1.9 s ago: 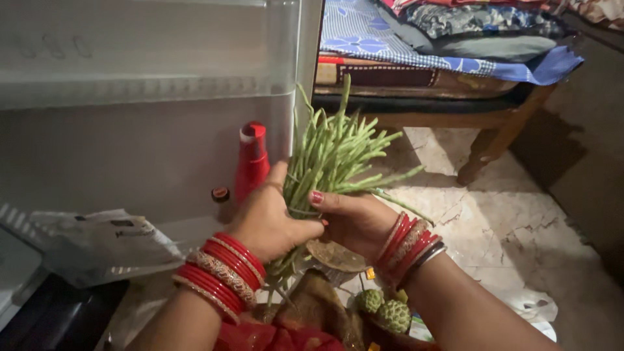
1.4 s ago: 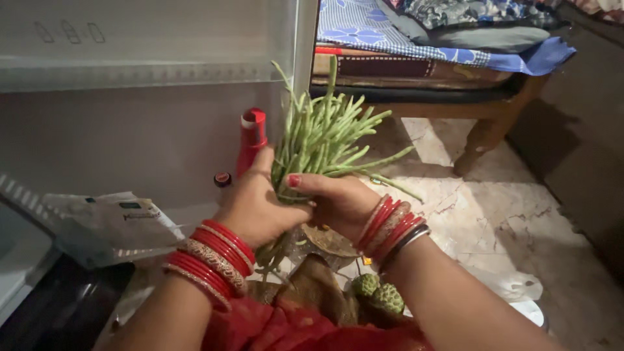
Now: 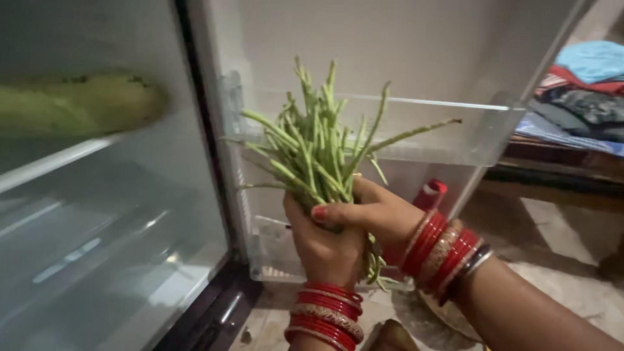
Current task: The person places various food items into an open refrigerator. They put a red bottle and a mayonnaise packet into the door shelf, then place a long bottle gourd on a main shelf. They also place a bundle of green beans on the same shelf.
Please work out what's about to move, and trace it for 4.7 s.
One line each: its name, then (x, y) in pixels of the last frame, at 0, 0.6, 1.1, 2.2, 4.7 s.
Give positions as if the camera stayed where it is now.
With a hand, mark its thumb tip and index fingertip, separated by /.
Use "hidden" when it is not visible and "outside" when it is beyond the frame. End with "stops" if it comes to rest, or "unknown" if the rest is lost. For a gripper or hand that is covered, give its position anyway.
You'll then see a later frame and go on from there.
bundle of green beans: (331, 190) (326, 183) (262, 224) hidden outside
left hand: (358, 197)/(301, 175) (342, 201)/(293, 181) (257, 220)/(225, 217) outside outside
right hand: (320, 208)/(312, 187) (320, 205)/(300, 194) (262, 225)/(253, 214) (164, 233)/(164, 208) (156, 249)/(160, 230)

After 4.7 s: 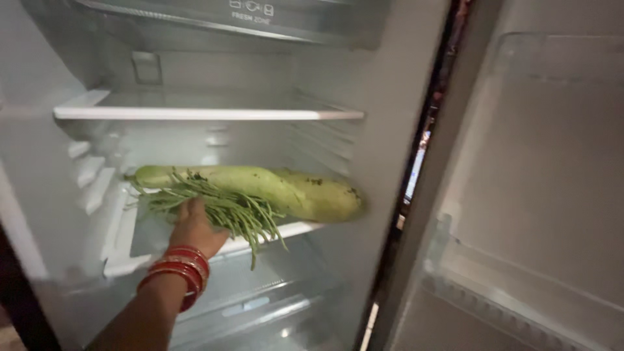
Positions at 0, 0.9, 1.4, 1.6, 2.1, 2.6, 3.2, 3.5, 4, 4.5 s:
left hand: (229, 231)/(199, 192) (357, 274)/(358, 217) unknown
right hand: (316, 349)/(324, 325) outside unknown

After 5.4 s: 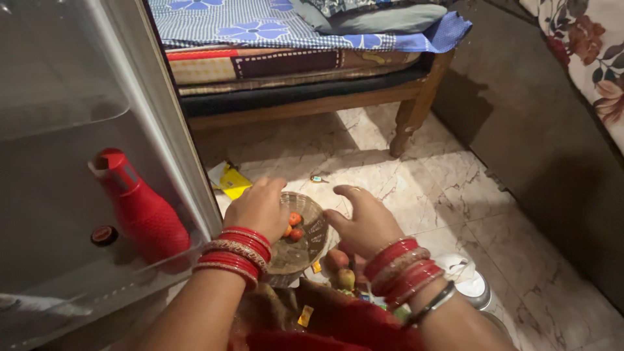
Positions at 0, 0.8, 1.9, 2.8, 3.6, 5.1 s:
dark red apple: (259, 231) (259, 231) hidden (277, 235) (351, 209) (360, 216)
left hand: (282, 203)/(282, 183) (269, 214)/(266, 206) (275, 241)/(266, 219) (288, 236)/(272, 216) (310, 179)/(304, 181) (277, 227)/(265, 210)
right hand: (327, 213)/(339, 189) (320, 212)/(325, 191) (337, 236)/(338, 217) (335, 232)/(339, 209) (333, 209)/(355, 178) (345, 218)/(360, 187)

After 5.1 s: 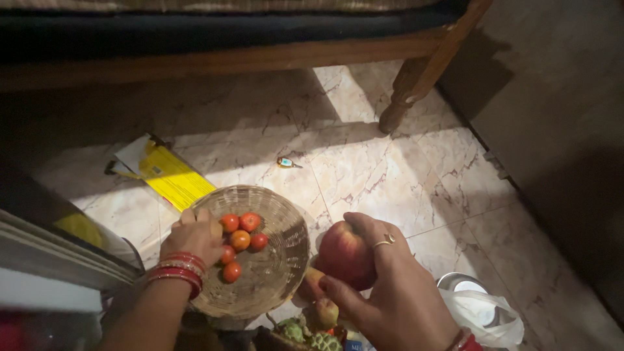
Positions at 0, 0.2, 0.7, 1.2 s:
dark red apple: (347, 254) (351, 253) (396, 240) hidden
yellow-red apple: hidden (226, 217) (295, 220) hidden
left hand: (223, 247)/(205, 222) (240, 214)/(225, 198) (267, 186)/(294, 207) unknown
right hand: (328, 285)/(352, 220) (330, 282)/(354, 214) (360, 251)/(408, 193) unknown

